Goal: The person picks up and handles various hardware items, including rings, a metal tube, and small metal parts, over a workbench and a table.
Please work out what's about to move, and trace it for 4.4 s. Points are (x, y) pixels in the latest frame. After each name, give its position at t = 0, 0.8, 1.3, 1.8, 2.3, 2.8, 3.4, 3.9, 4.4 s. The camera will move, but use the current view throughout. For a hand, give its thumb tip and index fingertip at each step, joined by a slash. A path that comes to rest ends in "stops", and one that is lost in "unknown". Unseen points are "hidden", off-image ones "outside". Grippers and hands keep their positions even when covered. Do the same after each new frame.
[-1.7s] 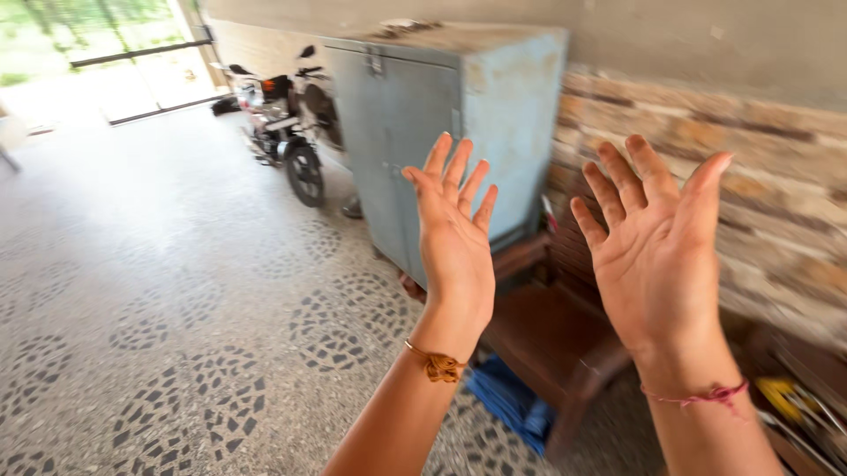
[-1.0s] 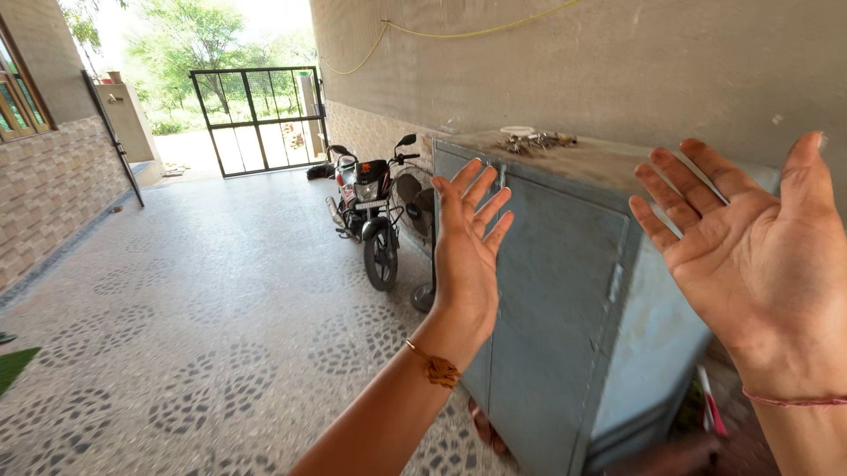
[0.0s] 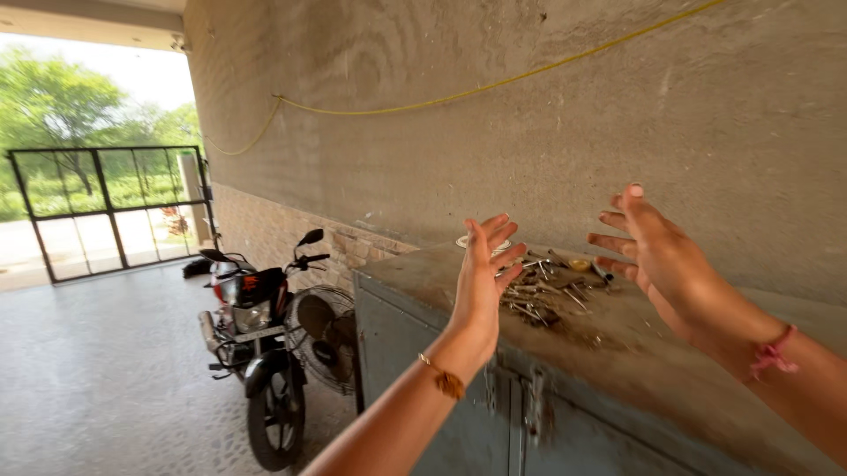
left hand: (470, 218)/(505, 213) (513, 264)/(525, 252) (519, 247)/(525, 239) (522, 227)/(532, 237) (517, 223)/(530, 241) (506, 215)/(513, 228) (518, 226)/(521, 234) (517, 221)/(527, 236) (518, 221)/(533, 234)
right hand: (640, 185)/(616, 199) (542, 187)/(558, 198) (562, 253)/(575, 259) (548, 299)/(559, 296) (518, 239)/(527, 233) (516, 259)/(524, 254) (524, 240)/(530, 241) (526, 230)/(536, 231) (519, 234)/(519, 225)

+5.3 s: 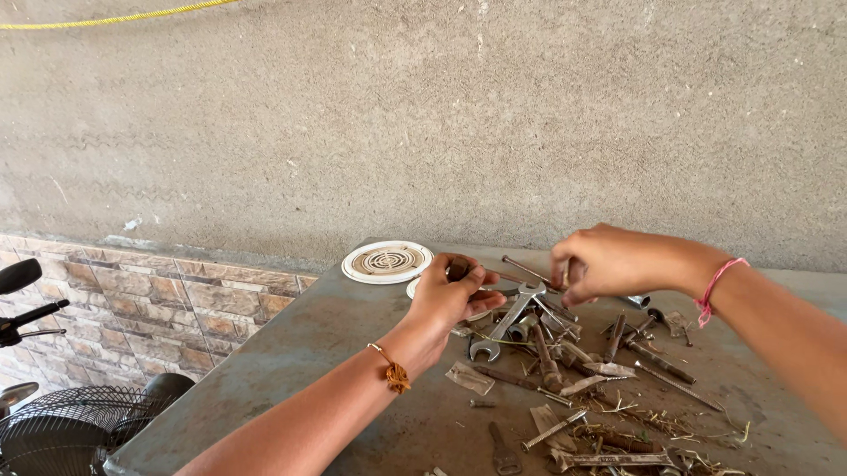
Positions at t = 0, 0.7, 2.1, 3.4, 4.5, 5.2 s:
rusty metal nuts: (458, 270) (452, 264) (482, 294) (485, 278) hidden hidden
silver open-ended wrench: (510, 320) (510, 324) (578, 326) (578, 326) (578, 326) hidden
left hand: (477, 268)/(474, 268) (468, 258)/(470, 261) (492, 281)/(492, 283) (485, 247)/(502, 269) unknown
right hand: (563, 303)/(562, 287) (526, 334)/(498, 283) (574, 290)/(568, 292) (546, 281)/(546, 278) unknown

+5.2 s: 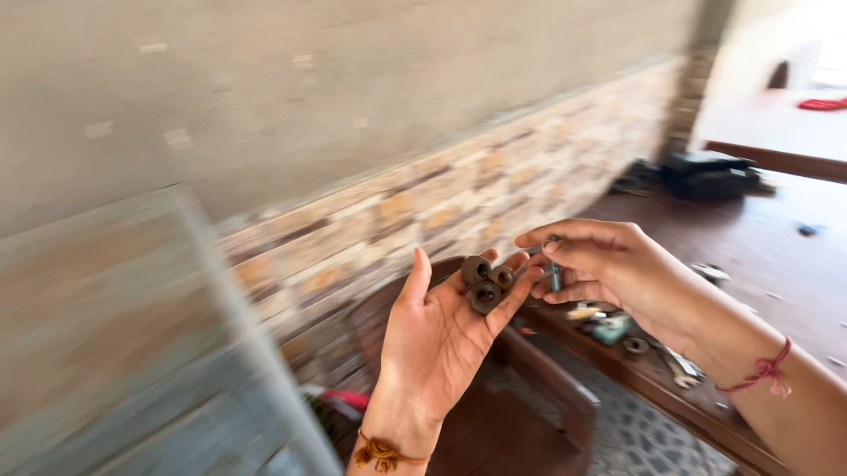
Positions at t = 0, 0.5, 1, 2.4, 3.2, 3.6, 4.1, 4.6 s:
rusty metal nuts: (484, 283) (738, 222) outside (678, 382) (678, 370) (678, 364) (696, 335) hidden
short steel bolt: (555, 267) (779, 235) outside (684, 364) (680, 367) (676, 366) hidden hidden
left hand: (411, 252)/(497, 257) (661, 199)/(733, 216) (775, 210)/(833, 219) (675, 383)/(667, 380) (680, 378)/(665, 368) (689, 376)/(667, 367) (695, 330)/(676, 330) (720, 263)/(684, 265)
right hand: (546, 245)/(525, 246) (775, 212)/(746, 217) outside/(836, 232) (684, 363)/(679, 366) (680, 367)/(673, 364) (679, 363)/(675, 361) (679, 332)/(675, 336) (686, 255)/(667, 262)

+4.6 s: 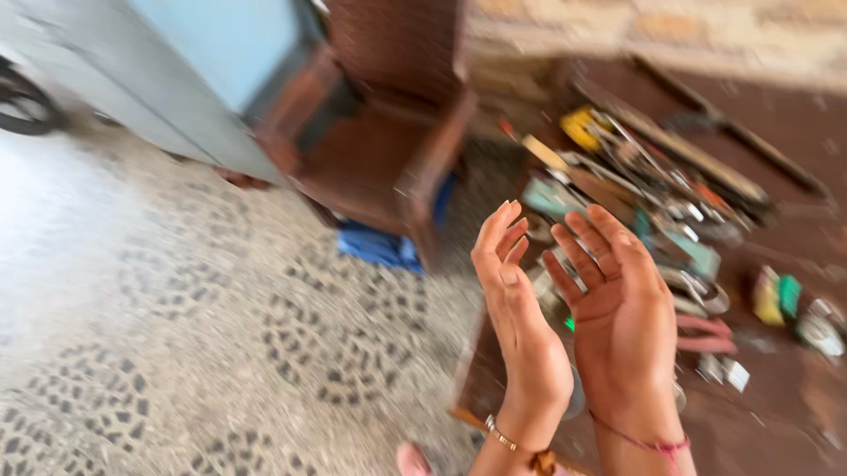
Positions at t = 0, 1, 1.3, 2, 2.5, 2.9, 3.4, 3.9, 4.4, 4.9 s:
left hand: (507, 272)/(512, 214) outside outside outside outside outside outside outside outside outside
right hand: (624, 244)/(594, 220) outside outside outside outside outside outside outside outside outside

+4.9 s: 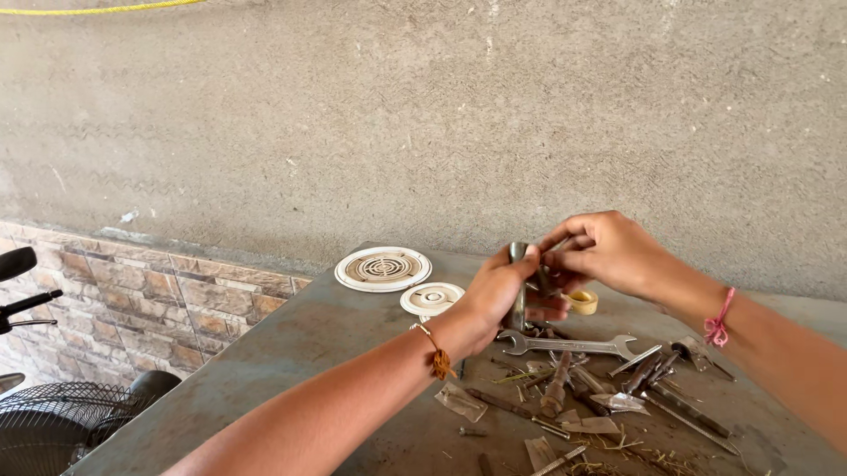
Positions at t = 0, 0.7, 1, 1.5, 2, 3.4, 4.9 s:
metal tube: (516, 284) (469, 241) (469, 244) (472, 262) (473, 262) outside hidden
left hand: (533, 251)/(545, 262) (490, 235)/(489, 231) (486, 228)/(487, 229) (489, 234)/(488, 243) (489, 232)/(487, 242) (835, 305)/outside unknown
right hand: (551, 252)/(544, 249) (594, 366)/(552, 356) (586, 374)/(557, 367) (563, 274)/(562, 263) (583, 303)/(582, 288) outside unknown

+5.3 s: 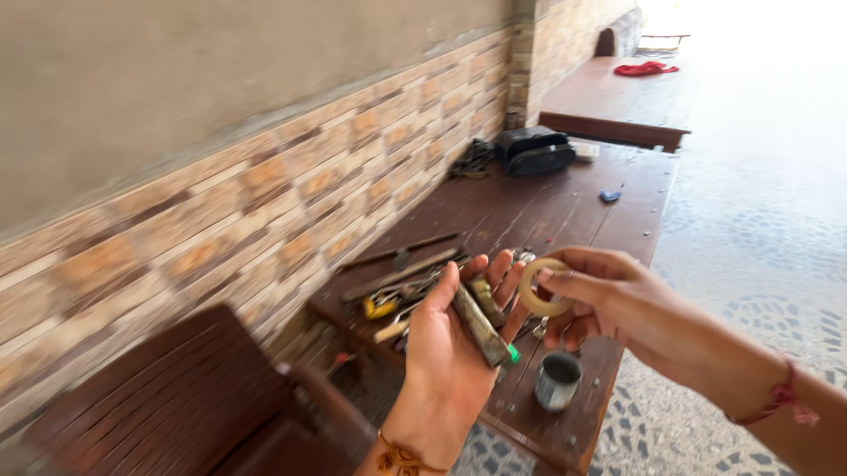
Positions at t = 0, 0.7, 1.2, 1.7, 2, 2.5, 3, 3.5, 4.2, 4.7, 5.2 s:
metal tube: (478, 323) (561, 193) (555, 278) (552, 303) (550, 290) (560, 291) (560, 291) hidden hidden hidden hidden
roll of yellowish tape: (545, 287) (572, 200) (563, 281) (563, 318) (560, 320) (565, 292) (572, 256) hidden hidden hidden hidden
short metal socket: (487, 301) (563, 203) (553, 290) (557, 320) (555, 310) (562, 290) (571, 265) hidden hidden hidden hidden
left hand: (446, 266)/(477, 264) (549, 199)/(550, 196) (539, 297)/(544, 298) (560, 332)/(548, 329) (560, 322)/(542, 317) (551, 320)/(536, 316) (510, 267)/(501, 268) (428, 238)/(406, 235) unknown
right hand: (539, 272)/(528, 287) (575, 190)/(563, 202) (560, 277)/(562, 281) (564, 318)/(564, 316) (563, 323)/(562, 317) (556, 305)/(554, 294) (516, 262)/(517, 250) (453, 226)/(439, 213) unknown

